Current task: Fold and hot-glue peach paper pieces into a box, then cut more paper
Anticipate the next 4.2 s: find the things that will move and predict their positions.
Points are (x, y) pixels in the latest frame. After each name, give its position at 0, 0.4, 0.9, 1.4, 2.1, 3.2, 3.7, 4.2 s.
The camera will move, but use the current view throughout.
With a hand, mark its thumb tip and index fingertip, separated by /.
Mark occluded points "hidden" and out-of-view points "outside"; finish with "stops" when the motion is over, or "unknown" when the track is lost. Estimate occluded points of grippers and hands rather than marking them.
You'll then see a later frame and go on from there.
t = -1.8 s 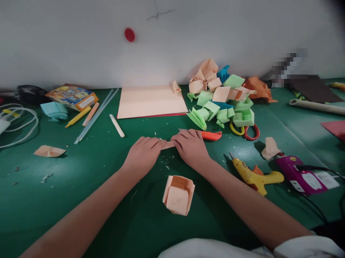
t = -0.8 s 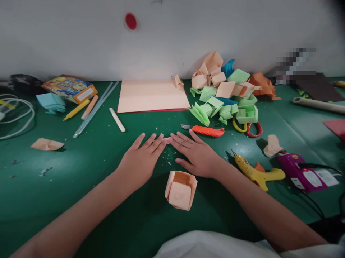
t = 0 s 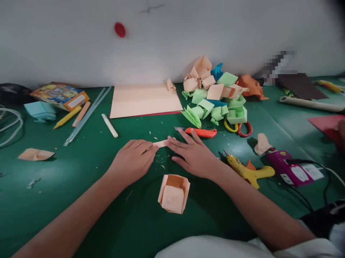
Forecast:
yellow hot glue gun: (247, 172) (247, 172) (247, 177) (246, 176) (248, 176) (250, 162) (245, 158) (244, 166)
right hand: (174, 156)/(166, 142) (247, 163)/(230, 154) (264, 181)/(244, 168) (265, 179)/(245, 168) (267, 180)/(246, 166) (252, 163)/(241, 175) (249, 160)/(251, 176) (244, 173)/(246, 180)

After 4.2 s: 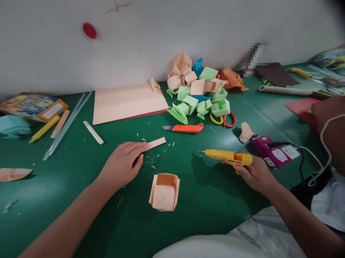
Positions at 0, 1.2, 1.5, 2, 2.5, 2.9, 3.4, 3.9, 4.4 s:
folded peach paper strip: (152, 144) (152, 145) (152, 144) (146, 140) (147, 140) (147, 140) (147, 140) (149, 140) (151, 136)
yellow hot glue gun: (231, 157) (232, 157) (204, 153) (185, 147) (184, 149) (184, 148) (185, 147) (204, 150) (212, 148)
left hand: (142, 155)/(150, 148) (141, 155)/(150, 149) (144, 154)/(150, 147) (137, 159)/(147, 155) (136, 158)/(150, 155) (136, 160)/(150, 157) (134, 156)/(146, 151) (143, 155)/(150, 143) (145, 149)/(150, 136)
right hand: (231, 164)/(235, 169) (239, 159)/(231, 177) (209, 156)/(209, 171) (188, 150)/(191, 161) (188, 152)/(187, 162) (188, 151)/(192, 163) (189, 151)/(193, 161) (210, 149)/(215, 168) (218, 147)/(226, 154)

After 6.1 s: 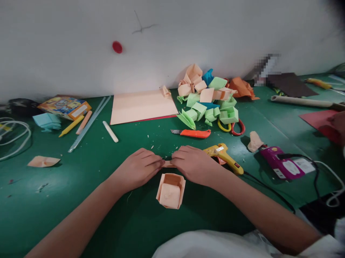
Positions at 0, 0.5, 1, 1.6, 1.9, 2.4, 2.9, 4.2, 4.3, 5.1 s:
folded peach paper strip: (168, 163) (166, 162) (167, 163) (168, 161) (167, 159) (166, 162) (165, 158) (161, 166) (162, 167) (164, 169)
left hand: (161, 167)/(164, 164) (160, 164)/(162, 161) (166, 165)/(168, 165) (162, 163)/(165, 159) (158, 160)/(163, 158) (159, 158)/(164, 158) (156, 155)/(163, 149) (155, 154)/(161, 151) (155, 155)/(162, 154) (165, 164)/(167, 160)
right hand: (176, 164)/(174, 166) (177, 160)/(173, 162) (170, 161)/(171, 165) (178, 160)/(171, 162) (180, 159)/(173, 160) (176, 161)/(169, 157) (175, 160)/(170, 152) (173, 166)/(172, 144) (174, 165)/(171, 146) (175, 166)/(171, 149)

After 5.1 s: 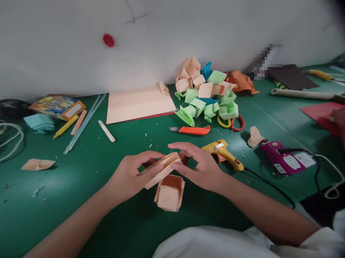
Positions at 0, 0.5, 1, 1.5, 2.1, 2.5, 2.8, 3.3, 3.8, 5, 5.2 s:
folded peach paper strip: (162, 169) (163, 166) (167, 166) (172, 165) (166, 162) (165, 162) (167, 165) (169, 159) (172, 160) (184, 169) (187, 163)
left hand: (163, 164)/(165, 160) (165, 164)/(163, 162) (165, 164)/(162, 165) (167, 166)/(169, 168) (166, 165)/(168, 161) (158, 158)/(158, 152) (160, 168)/(166, 166) (157, 164)/(165, 163) (159, 163)/(172, 162) (186, 164)/(171, 165) (189, 164)/(173, 165)
right hand: (173, 165)/(168, 148) (171, 167)/(168, 144) (169, 168)/(165, 154) (171, 170)/(165, 158) (176, 162)/(173, 153) (178, 156)/(176, 152) (180, 152)/(178, 151) (181, 153)/(180, 153) (180, 156)/(173, 157) (188, 156)/(194, 142) (191, 157)/(198, 144)

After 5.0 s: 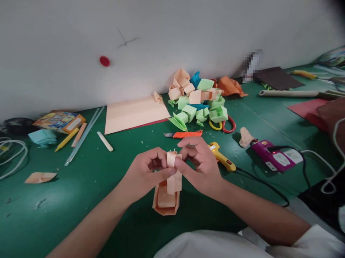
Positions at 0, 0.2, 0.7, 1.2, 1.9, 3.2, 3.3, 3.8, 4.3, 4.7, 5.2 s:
folded peach paper strip: (174, 173) (175, 167) (171, 166) (176, 169) (173, 183) (169, 166) (169, 166) (175, 166) (175, 163) (161, 157) (152, 158)
left hand: (176, 168)/(162, 170) (178, 168)/(164, 170) (172, 172)/(162, 171) (163, 162)/(159, 152) (161, 163)/(166, 157) (164, 162)/(163, 165) (166, 163)/(164, 164) (166, 166)/(169, 160) (166, 164)/(167, 157) (147, 147)/(146, 145) (143, 148)/(142, 147)
right hand: (176, 160)/(180, 148) (178, 161)/(183, 149) (178, 169)/(177, 160) (185, 158)/(187, 154) (176, 176)/(173, 150) (177, 172)/(174, 176) (177, 172)/(172, 175) (172, 168)/(173, 160) (175, 164)/(171, 156) (182, 155)/(179, 140) (215, 161)/(227, 141)

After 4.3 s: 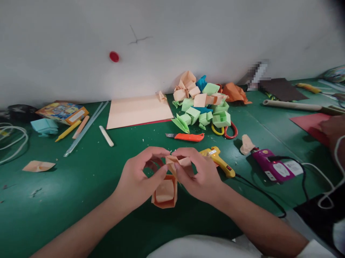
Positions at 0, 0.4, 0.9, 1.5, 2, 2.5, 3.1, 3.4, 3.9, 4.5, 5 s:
folded peach paper strip: (177, 164) (162, 157) (152, 156) (152, 159) (158, 160) (162, 159) (161, 160) (161, 160) (162, 159) (168, 166) (163, 157)
yellow hot glue gun: (215, 157) (215, 157) (215, 157) (214, 153) (199, 150) (189, 154) (182, 155) (182, 155) (184, 152) (187, 150) (196, 147)
left hand: (168, 164)/(168, 157) (149, 145)/(148, 143) (144, 146)/(143, 145) (145, 147)/(144, 146) (149, 149)/(148, 145) (153, 149)/(152, 148) (154, 150)/(153, 149) (155, 150)/(152, 149) (159, 154)/(155, 148) (167, 160)/(165, 158) (160, 154)/(157, 152)
right hand: (177, 165)/(173, 157) (184, 156)/(183, 141) (215, 166)/(228, 146) (213, 166)/(229, 139) (200, 160)/(207, 131) (190, 166)/(197, 138) (185, 166)/(192, 141) (184, 166)/(192, 141) (185, 165)/(194, 139) (188, 163)/(196, 136) (193, 159)/(204, 133)

